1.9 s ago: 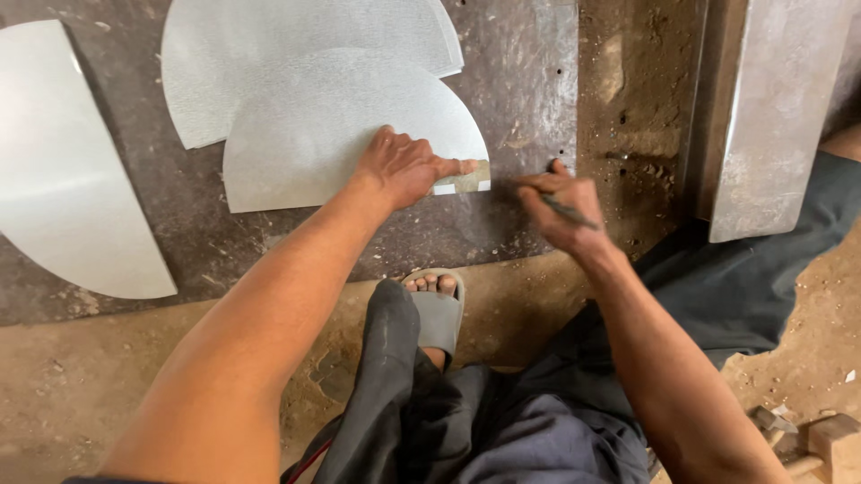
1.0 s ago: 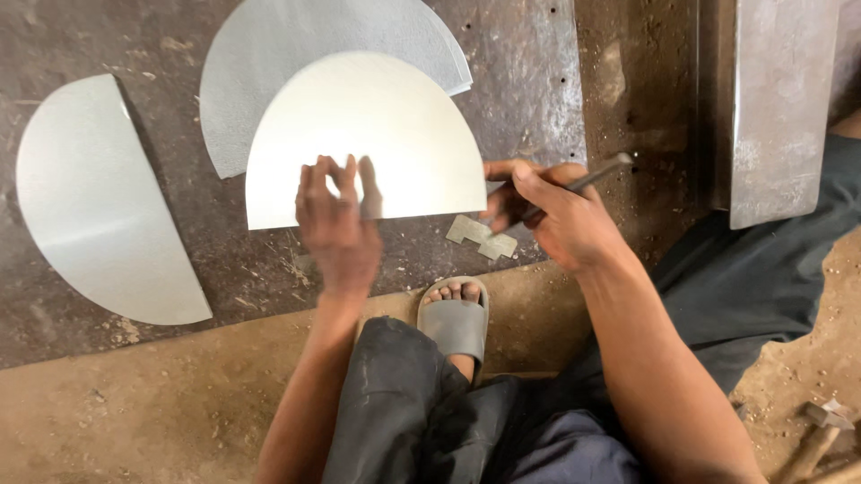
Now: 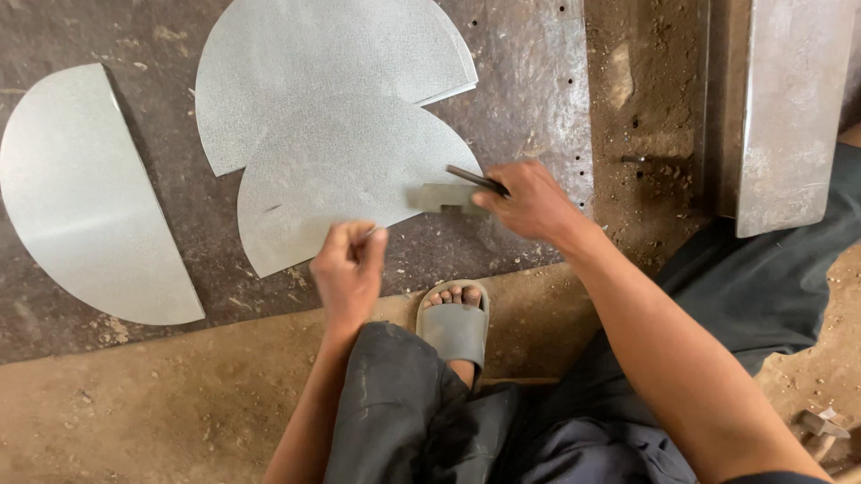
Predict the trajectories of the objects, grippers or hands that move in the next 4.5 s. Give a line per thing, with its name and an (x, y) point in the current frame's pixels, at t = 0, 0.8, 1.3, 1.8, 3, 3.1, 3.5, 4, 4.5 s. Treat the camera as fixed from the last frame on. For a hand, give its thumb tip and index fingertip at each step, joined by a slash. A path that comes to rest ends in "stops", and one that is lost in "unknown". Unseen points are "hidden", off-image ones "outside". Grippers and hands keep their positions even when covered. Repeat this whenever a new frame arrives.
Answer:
dark metal scriber: (479, 180) (489, 175) (551, 244) (536, 235) (515, 222) (516, 226) (512, 232) (472, 255) (466, 256)
semicircular metal sheet: (355, 181) (332, 191) stops
left hand: (379, 230)/(372, 235) (440, 210)/(437, 178) (443, 208)/(440, 180) (447, 211)/(446, 181) (417, 225)/(408, 196) (417, 226)/(408, 198) (415, 213)/(451, 190) (417, 219)/(452, 191) (412, 213)/(448, 193)
right hand: (478, 197)/(490, 197) (476, 197)/(486, 190) (532, 211)/(522, 227) (507, 212)/(500, 208) (490, 205)/(486, 200) (490, 206)/(487, 201) (487, 212)/(483, 202) (450, 238)/(448, 226) (446, 240)/(450, 245)

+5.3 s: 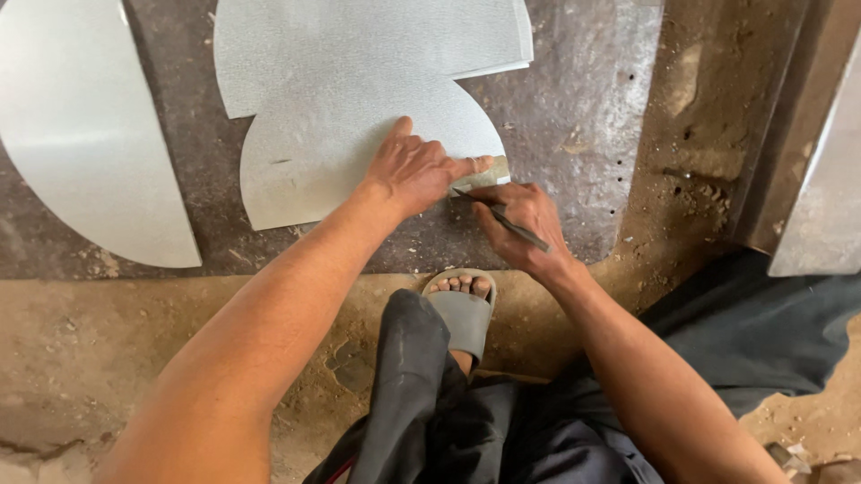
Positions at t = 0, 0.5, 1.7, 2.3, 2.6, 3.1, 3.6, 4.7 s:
small notched metal template: (482, 175) (485, 167) (482, 160) (483, 161) (484, 164) (485, 158) (501, 216) (493, 209)
dark metal scriber: (503, 221) (520, 213) (538, 205) (542, 215) (542, 202) (589, 170) (561, 166) (557, 182)
semicircular metal sheet: (366, 151) (366, 151) (366, 151) (366, 151) (366, 151) (366, 151) (372, 136) (248, 216)
left hand: (440, 165)/(488, 166) (439, 159)/(493, 163) (440, 159)/(492, 153) (444, 163)/(489, 157) (451, 151)/(490, 158) (451, 149)/(493, 149) (477, 243)/(497, 212) (90, 185)/(116, 216)
right hand: (479, 208)/(475, 197) (497, 198)/(495, 191) (527, 182)/(518, 178) (527, 184)/(520, 173) (522, 180)/(517, 173) (553, 155)/(546, 156) (540, 163)/(526, 145) (531, 204)/(547, 200)

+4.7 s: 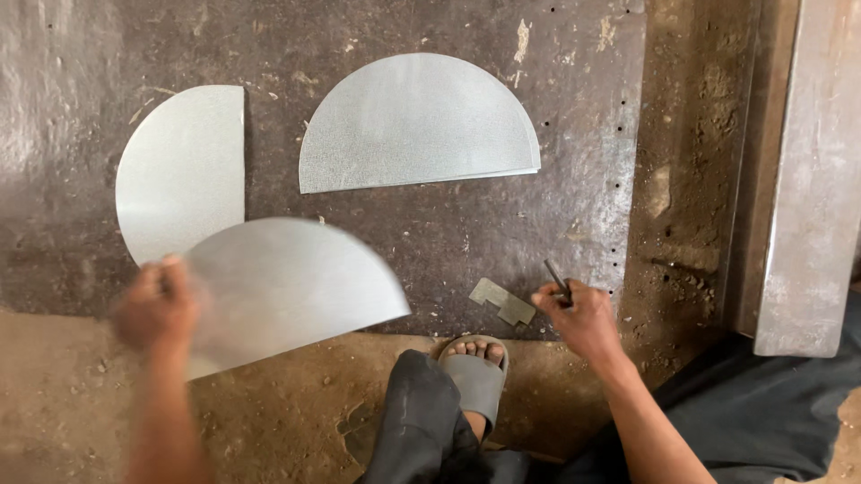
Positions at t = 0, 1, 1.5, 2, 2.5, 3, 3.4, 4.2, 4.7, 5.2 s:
small notched metal template: (502, 301) (566, 295) (526, 277) (507, 256) (514, 255) (514, 256) (515, 256) (504, 259) stops
dark metal scriber: (557, 281) (609, 298) (583, 259) (545, 255) (627, 328) (585, 330) (587, 330) (569, 296) stops
semicircular metal sheet: (285, 292) (241, 311) stops
semicircular metal sheet: (417, 124) (440, 215) (445, 238) (427, 238) stops
left hand: (170, 252)/(175, 282) (473, 273)/(482, 234) (513, 302)/(517, 263) (503, 275)/(503, 246) (515, 273)/(510, 248) (514, 273)/(509, 248) (515, 274)/(510, 249) (482, 283)/(480, 253) (474, 280)/(472, 257) (467, 260)/(486, 243)
right hand: (535, 298)/(549, 296) (590, 307)/(589, 316) (555, 284)/(572, 276) (528, 264)/(543, 258) (608, 292)/(594, 303) (567, 306)/(563, 308) (569, 304)/(565, 308) (547, 272)/(541, 266) stops

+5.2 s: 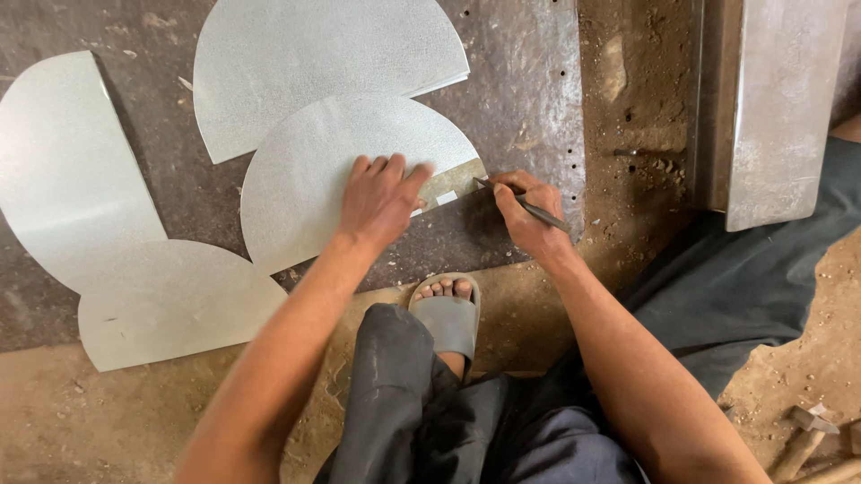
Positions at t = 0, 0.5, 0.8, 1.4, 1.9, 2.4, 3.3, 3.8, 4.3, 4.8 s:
dark metal scriber: (526, 206) (495, 240) (487, 228) (489, 233) (508, 216) (487, 242) (513, 220) (518, 217) (526, 200) (549, 180)
left hand: (415, 194)/(431, 170) (421, 175)/(464, 171) (426, 175)/(464, 171) (430, 174)/(462, 172) (422, 175)/(467, 176) (428, 167)/(465, 172) (426, 170)/(466, 176) (419, 162)/(463, 165) (425, 168)/(469, 172) (442, 175)/(469, 176)
right hand: (501, 187)/(496, 180) (471, 216)/(465, 206) (461, 206)/(455, 209) (464, 210)/(459, 210) (472, 200)/(469, 197) (467, 215)/(474, 230) (494, 192)/(490, 195) (495, 193)/(493, 192) (492, 185)/(490, 192) (511, 174)/(504, 171)

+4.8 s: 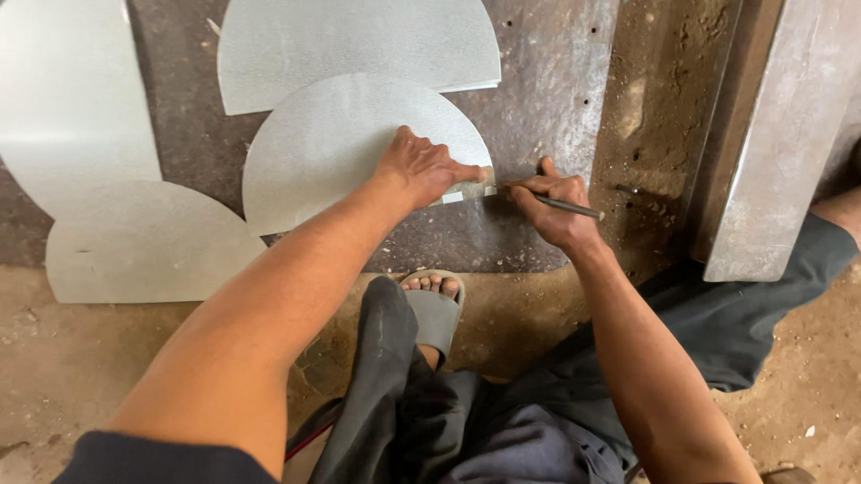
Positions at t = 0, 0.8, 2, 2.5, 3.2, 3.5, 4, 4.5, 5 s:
small notched metal template: (468, 186) (481, 242) (471, 195) (454, 182) (465, 176) stops
dark metal scriber: (552, 202) (540, 162) (507, 171) (572, 203) (534, 234) (533, 237) (534, 237) (538, 229) (538, 229)
left hand: (451, 176)/(475, 181) (445, 227)/(441, 185) (339, 207)/(355, 226) (447, 203)/(448, 166) (465, 196)/(462, 169) stops
right hand: (517, 189)/(511, 184) (511, 161)/(498, 162) (501, 185)/(508, 198) (536, 176)/(539, 209) (522, 212)/(520, 208) (522, 216)/(515, 217) (521, 215)/(517, 210) (520, 206)/(520, 206) (519, 208)/(519, 205)

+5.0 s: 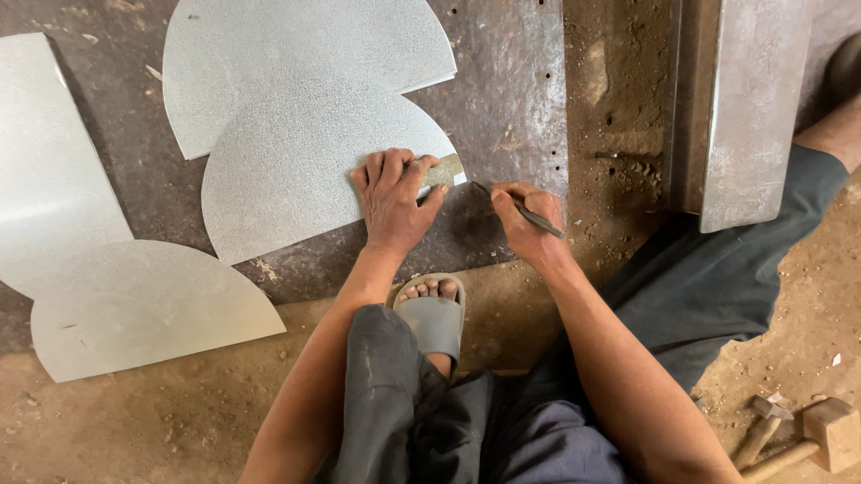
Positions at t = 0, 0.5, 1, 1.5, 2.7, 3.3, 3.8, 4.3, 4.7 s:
dark metal scriber: (522, 211) (497, 201) (500, 205) (498, 203) (452, 230) (456, 220) (465, 215) (479, 216) (489, 215)
left hand: (443, 191)/(434, 166) (445, 190)/(435, 164) (402, 209)/(393, 182) (403, 205)/(394, 179) (404, 169)/(439, 167) (386, 161)/(442, 165) (410, 166)/(443, 167) stops
right hand: (498, 194)/(498, 191) (476, 183)/(471, 179) (474, 187)/(469, 180) (475, 185)/(469, 179) (432, 207)/(429, 209) (433, 202)/(429, 202) (445, 199)/(448, 209) (454, 198)/(453, 196) (472, 187)/(466, 182)

